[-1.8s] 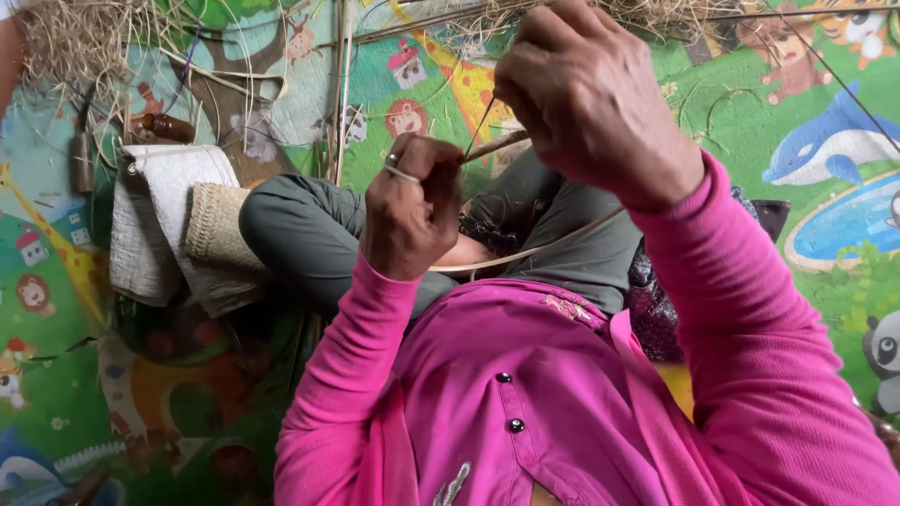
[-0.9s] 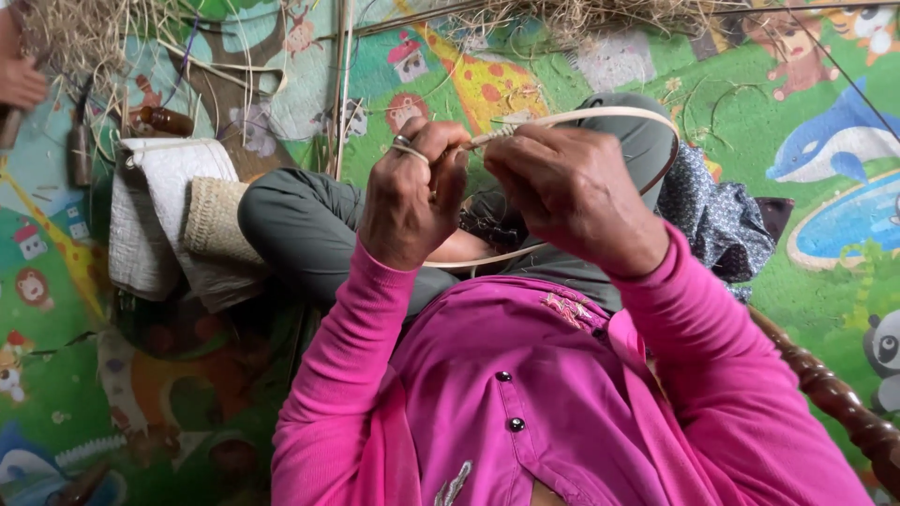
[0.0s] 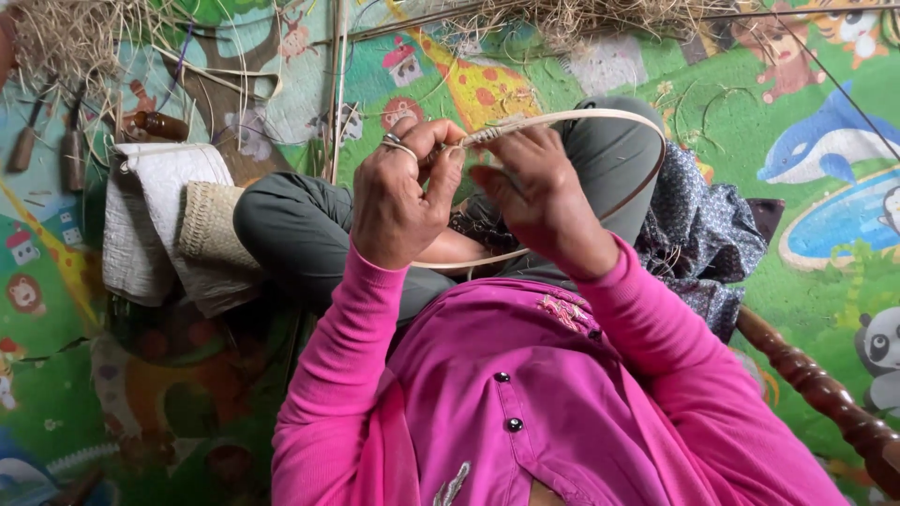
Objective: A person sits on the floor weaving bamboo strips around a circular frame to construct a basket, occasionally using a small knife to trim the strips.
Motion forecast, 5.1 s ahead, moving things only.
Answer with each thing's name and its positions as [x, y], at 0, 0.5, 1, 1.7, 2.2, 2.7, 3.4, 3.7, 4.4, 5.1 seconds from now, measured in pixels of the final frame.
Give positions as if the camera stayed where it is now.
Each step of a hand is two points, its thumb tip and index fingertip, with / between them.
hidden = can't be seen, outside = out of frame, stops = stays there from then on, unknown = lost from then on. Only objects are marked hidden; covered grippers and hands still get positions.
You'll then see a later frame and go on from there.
bamboo hoop frame: [527, 122] [495, 128] [480, 89] [530, 109] [550, 121] [576, 128] [574, 126] [572, 132] [495, 118] [490, 126]
thin bamboo binding strip: [464, 143] [475, 145] [487, 147] [527, 192] [541, 174] [552, 193] [542, 196] [540, 198] [492, 192] [482, 175]
left hand: [454, 151]/[460, 143] [479, 137]/[489, 125] [480, 157]/[489, 113] [519, 156]/[512, 158] [528, 182]/[521, 180] [530, 193]/[529, 185] [522, 193]/[521, 181] [518, 192]/[519, 177] [481, 175]/[482, 168] [475, 183]/[485, 169]
right hand: [477, 182]/[468, 149] [491, 161]/[488, 169] [505, 155]/[483, 156] [553, 238]/[547, 227] [552, 163]/[547, 152] [551, 173]/[547, 157] [512, 186]/[527, 168] [508, 186]/[519, 195] [507, 231]/[500, 238] [522, 226]/[514, 232]

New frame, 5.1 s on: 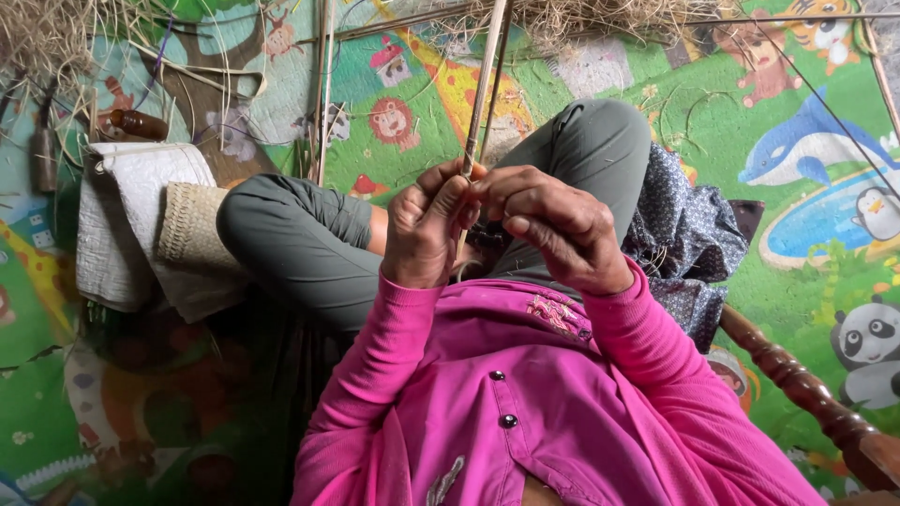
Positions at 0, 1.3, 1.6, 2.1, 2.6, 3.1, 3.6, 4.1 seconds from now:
bamboo hoop frame: [475, 124] [520, 139] [524, 143] [534, 154] [527, 154] [519, 148] [510, 140] [506, 138]
thin bamboo binding strip: [468, 171] [532, 205] [512, 178] [516, 190] [510, 185] [504, 180] [507, 185] [509, 178]
left hand: [462, 181]/[472, 167] [498, 195]/[510, 189] [505, 197]/[502, 179] [515, 204]/[516, 183] [500, 200]/[505, 186] [495, 199]/[499, 185] [493, 186]/[495, 178] [490, 190]/[487, 176]
right hand: [509, 220]/[501, 225] [627, 174]/[601, 185] [521, 202]/[513, 185] [522, 205]/[507, 203] [520, 203]/[503, 200] [515, 200]/[497, 200] [518, 188]/[521, 186] [506, 168]/[511, 159]

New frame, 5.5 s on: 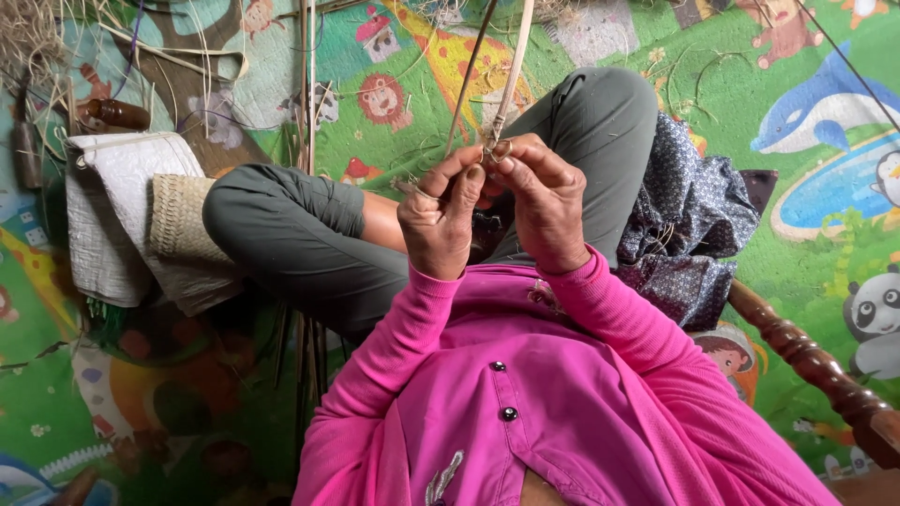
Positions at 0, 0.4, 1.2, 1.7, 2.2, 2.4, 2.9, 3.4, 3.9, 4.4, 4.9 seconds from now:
bamboo hoop frame: [503, 107] [511, 108] [520, 119] [515, 118] [524, 119] [524, 122] [517, 128] [474, 126] [469, 133] [481, 149] [475, 151]
thin bamboo binding strip: [491, 153] [494, 153] [493, 154] [498, 153] [509, 150] [509, 154] [501, 164] [480, 178] [461, 167] [469, 184] [465, 189]
left hand: [482, 173]/[479, 152] [485, 174]/[484, 156] [478, 168]/[482, 163] [485, 168]/[492, 165] [490, 166]/[496, 165] [494, 168]/[496, 167] [496, 170]/[501, 159] [457, 164]/[473, 150] [456, 179]/[468, 168] [455, 194]/[474, 183] [459, 203]/[474, 179]
right hand: [497, 163]/[494, 152] [494, 162]/[490, 155] [496, 175]/[484, 161] [501, 169]/[488, 158] [508, 174]/[501, 169] [506, 181]/[502, 175] [497, 186]/[499, 179] [502, 179]/[498, 190] [487, 209]/[480, 188] [470, 207]/[474, 213] [484, 194]/[485, 212]

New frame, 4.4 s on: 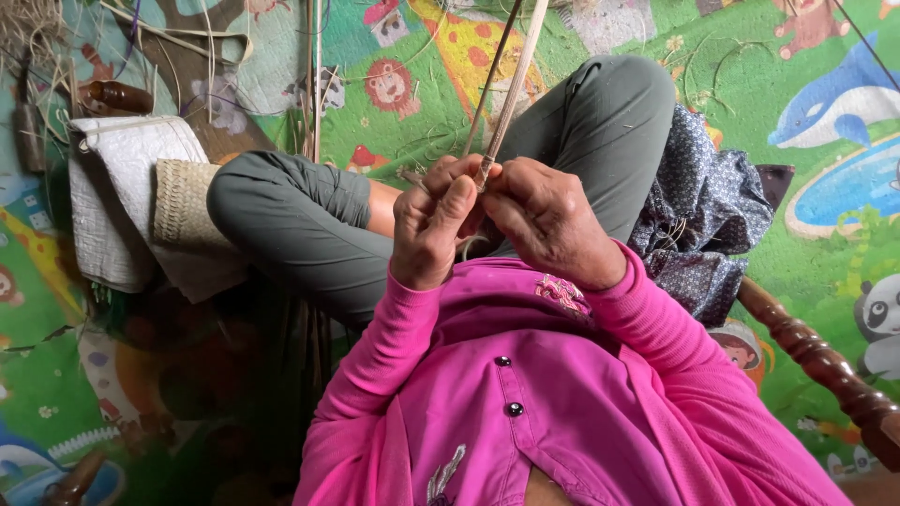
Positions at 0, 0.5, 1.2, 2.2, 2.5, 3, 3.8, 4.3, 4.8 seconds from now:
bamboo hoop frame: [498, 136] [491, 139] [498, 139] [459, 148] [497, 156] [528, 157] [540, 165] [440, 194] [388, 232]
thin bamboo binding strip: [484, 173] [479, 178] [484, 178] [433, 152] [470, 162] [512, 174] [515, 179] [377, 182] [320, 191]
left hand: [469, 182]/[489, 172] [472, 192]/[488, 167] [482, 184]/[499, 168] [408, 155]/[413, 144] [449, 169]/[454, 159] [488, 188]/[483, 174] [483, 186]/[484, 172] [353, 185]/[357, 160] [308, 196]/[310, 176]
right hand: [484, 196]/[488, 203] [499, 183]/[499, 202] [506, 184]/[506, 202] [501, 155]/[539, 118] [496, 155]/[562, 107] [511, 162]/[618, 73] [532, 187]/[669, 45] [606, 118]/[684, 64] [558, 172]/[660, 88]

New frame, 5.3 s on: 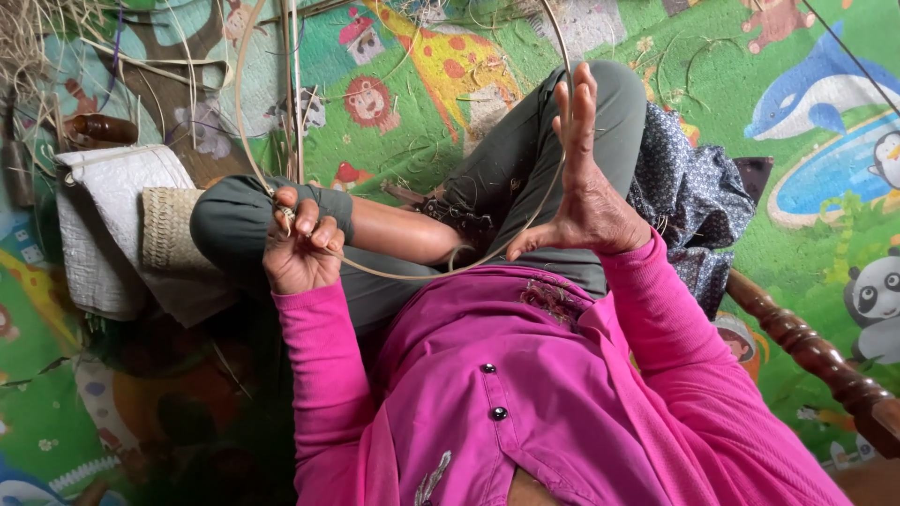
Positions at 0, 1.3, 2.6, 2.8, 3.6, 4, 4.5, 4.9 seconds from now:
bamboo hoop frame: [359, 267] [221, 184] [212, 126] [220, 116] [287, 103] [272, 99] [295, 149] [355, 193]
thin bamboo binding strip: [287, 219] [222, 201] [211, 161] [215, 159] [251, 140] [230, 131] [254, 138] [284, 158]
left hand: [280, 220]/[288, 196] [212, 206]/[213, 173] [228, 169]/[213, 138] [230, 161]/[216, 131] [251, 138]/[228, 127] [238, 115]/[213, 123] [272, 136]/[237, 125] [327, 178]/[307, 158]
right hand: [509, 259]/[579, 90] [486, 284]/[542, 152] [479, 261]/[465, 247] [483, 279]/[468, 263] [455, 333]/[425, 214] [452, 331]/[427, 219] [446, 271]/[420, 256] [435, 285]/[398, 252]

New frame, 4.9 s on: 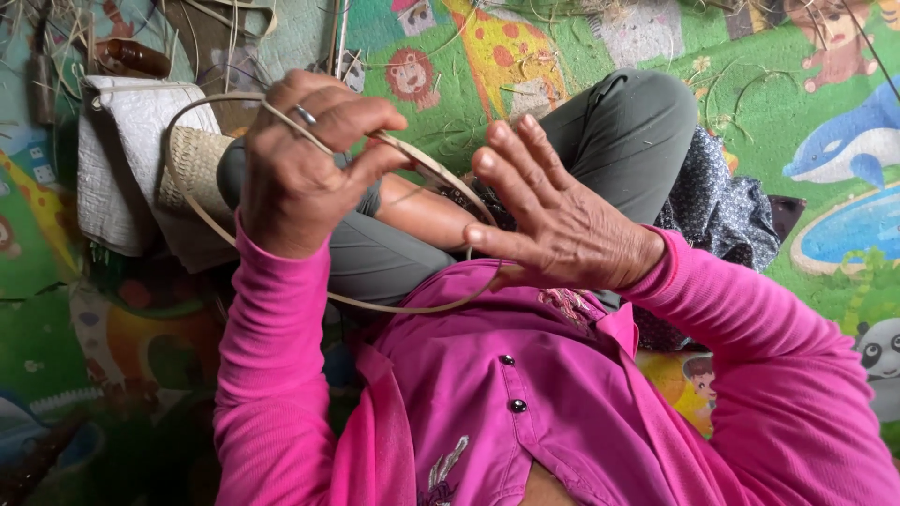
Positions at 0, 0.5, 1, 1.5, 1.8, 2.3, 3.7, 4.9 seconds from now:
bamboo hoop frame: [429, 162] [455, 180] [535, 204] [508, 249] [512, 253] [507, 261] [499, 252] [368, 107]
thin bamboo binding strip: [367, 113] [420, 153] [492, 206] [479, 251] [484, 253] [480, 262] [475, 253] hidden
left hand: [401, 142]/[394, 116] [443, 147]/[444, 155] [470, 203]/[446, 183] [450, 254]/[445, 250] [463, 253]/[445, 255] [448, 263]/[436, 261] [452, 243]/[433, 257] [346, 134]/[370, 140]
right hand: [481, 270]/[461, 229] [493, 298]/[460, 216] [611, 221]/[599, 202] [565, 255]/[567, 255] [567, 261]/[566, 261] [573, 266]/[565, 265] [560, 256]/[537, 230] [535, 46]/outside

